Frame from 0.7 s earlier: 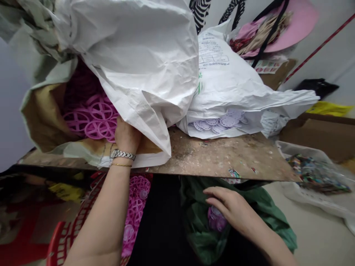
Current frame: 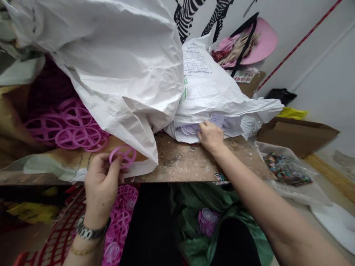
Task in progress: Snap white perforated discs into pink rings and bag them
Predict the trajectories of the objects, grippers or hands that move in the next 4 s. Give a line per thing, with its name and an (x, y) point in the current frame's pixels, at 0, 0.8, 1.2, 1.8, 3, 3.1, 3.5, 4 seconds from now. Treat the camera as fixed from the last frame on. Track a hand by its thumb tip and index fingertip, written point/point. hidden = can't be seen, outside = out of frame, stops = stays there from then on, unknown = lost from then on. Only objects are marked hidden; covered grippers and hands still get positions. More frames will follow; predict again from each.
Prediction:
pink spoked ring: (123, 157) (180, 196) (184, 199) (181, 194) (194, 195) (195, 196) (197, 199) (198, 205)
white perforated disc: hidden hidden hidden (202, 129) (194, 198) (195, 200) (197, 201) (198, 208)
left hand: (123, 156)/(119, 158) (181, 190)/(178, 194) (186, 192)/(183, 197) (182, 189)/(181, 193) (194, 200)/(194, 191) (195, 203)/(196, 194) (197, 203)/(197, 198) (201, 209)/(201, 205)
right hand: (199, 131)/(199, 128) (201, 126)/(202, 125) (203, 124)/(202, 124) (208, 131)/(205, 131) (196, 198)/(194, 193) (197, 199)/(195, 198) (198, 198)/(197, 199) (200, 204)/(197, 205)

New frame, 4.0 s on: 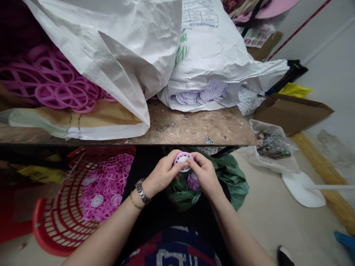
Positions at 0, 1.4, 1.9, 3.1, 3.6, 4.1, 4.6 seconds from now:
pink spoked ring: hidden hidden (110, 111) (162, 148) (163, 144) (165, 143) (174, 146)
white perforated disc: hidden hidden hidden hidden (206, 93) (201, 95) (174, 147)
left hand: (185, 162)/(187, 161) (112, 100)/(115, 96) (107, 119)/(106, 122) (157, 142)/(166, 148) (162, 140)/(165, 141) (164, 141)/(167, 141) (174, 148)/(176, 142)
right hand: (185, 159)/(183, 161) (185, 177)/(181, 176) (172, 175)/(167, 173) (174, 151)/(165, 152) (212, 98)/(207, 92) (206, 99)/(203, 100) (180, 145)/(184, 148)

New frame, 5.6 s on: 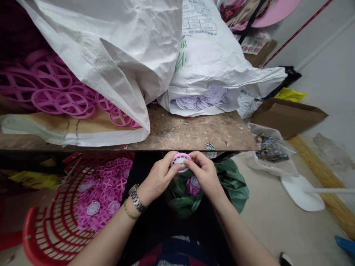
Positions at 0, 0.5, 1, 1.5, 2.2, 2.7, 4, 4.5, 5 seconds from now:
pink spoked ring: (181, 162) (186, 169) hidden hidden hidden hidden hidden hidden hidden
white perforated disc: (181, 163) (185, 171) hidden hidden hidden hidden hidden hidden hidden
pink spoked ring: hidden hidden hidden hidden (123, 130) (143, 148) (173, 155) (177, 158) (181, 165)
white perforated disc: hidden hidden hidden hidden hidden (184, 102) (174, 159) (178, 161) (182, 168)
left hand: (184, 164)/(186, 160) (186, 175)/(188, 165) (122, 130)/(122, 123) (121, 124)/(122, 127) (111, 130)/(113, 125) (137, 145)/(137, 144) (171, 156)/(177, 153) (179, 164)/(181, 155) (180, 171)/(181, 159)
right hand: (185, 160)/(186, 162) (185, 167)/(186, 171) (202, 179)/(203, 175) (187, 178)/(183, 174) (195, 108)/(193, 107) (191, 98)/(190, 102) (177, 156)/(175, 155) (181, 156)/(179, 158) (183, 168)/(180, 162)

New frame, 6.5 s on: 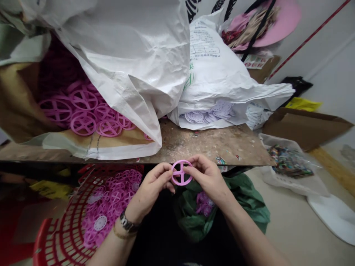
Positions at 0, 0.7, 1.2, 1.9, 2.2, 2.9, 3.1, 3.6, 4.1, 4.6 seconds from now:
pink spoked ring: (181, 172) (184, 170) (180, 166) (185, 168) (190, 172) (189, 176) (190, 176) (196, 184) (203, 198) (203, 198)
white perforated disc: hidden (193, 116) (199, 118) (186, 169) (190, 174) (190, 178) (189, 178) (195, 186) (203, 198) (203, 198)
left hand: (175, 172)/(178, 174) (181, 166)/(183, 167) (176, 163)/(178, 164) (184, 169)/(186, 166) (187, 174)/(191, 170) (192, 180)/(192, 171) (190, 181)/(191, 172) (194, 191)/(196, 176) (149, 143)/(150, 140) (148, 138)/(149, 139)
right hand: (183, 167)/(185, 166) (199, 119)/(198, 118) (203, 117)/(201, 119) (193, 164)/(195, 163) (194, 170)/(191, 169) (193, 175)/(191, 173) (194, 181)/(190, 172) (197, 185)/(193, 180) (212, 195)/(210, 189) (206, 144)/(201, 143)

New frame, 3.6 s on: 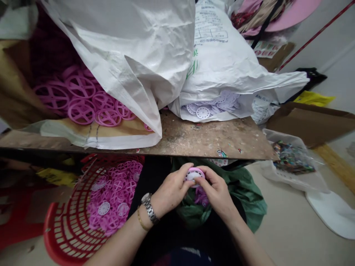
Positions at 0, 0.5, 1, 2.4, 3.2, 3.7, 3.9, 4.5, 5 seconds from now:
pink spoked ring: (195, 176) (202, 190) (202, 190) hidden hidden hidden hidden hidden hidden
white perforated disc: (194, 178) (202, 189) (202, 189) hidden hidden hidden hidden hidden hidden
pink spoked ring: (149, 128) hidden hidden (184, 162) (190, 173) (192, 166) (192, 167) (194, 173) (194, 174)
white perforated disc: (203, 113) (203, 113) (203, 113) (204, 150) (191, 167) (199, 166) (198, 167) (194, 177) (194, 177)
left hand: (193, 182)/(196, 168) (147, 134)/(149, 130) (146, 128)/(148, 129) (180, 171)/(182, 173) (182, 177)/(189, 175) (184, 175)/(186, 156) (190, 174)/(188, 159) (193, 175)/(195, 174) (198, 178)/(197, 173)
right hand: (196, 176)/(192, 172) (211, 187)/(209, 181) (207, 135)/(202, 135) (213, 151)/(208, 148) (202, 166)/(191, 164) (198, 168)/(199, 158) (198, 169)/(198, 157) (198, 173)/(196, 172) (199, 170)/(196, 172)

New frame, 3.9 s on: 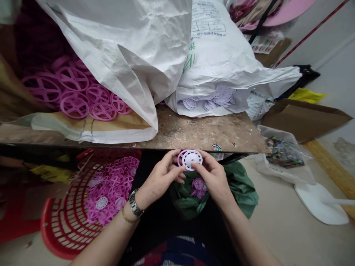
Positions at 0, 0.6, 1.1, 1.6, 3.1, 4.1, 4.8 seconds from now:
pink spoked ring: (186, 160) (188, 165) (189, 166) (192, 176) hidden hidden hidden
white perforated disc: (192, 160) (188, 169) (189, 168) (191, 178) hidden hidden hidden
pink spoked ring: hidden hidden hidden hidden hidden (129, 142) (163, 151)
left hand: (185, 166)/(183, 153) (188, 167)/(190, 167) (192, 170)/(192, 166) (192, 179)/(192, 169) (123, 130)/(119, 117) (130, 151)/(133, 150) (164, 158)/(164, 157)
right hand: (192, 162)/(192, 150) (192, 165)/(190, 164) (193, 163)/(191, 165) (194, 177)/(192, 172) (214, 216)/(208, 205) (203, 219)/(197, 206) (202, 221)/(195, 209)

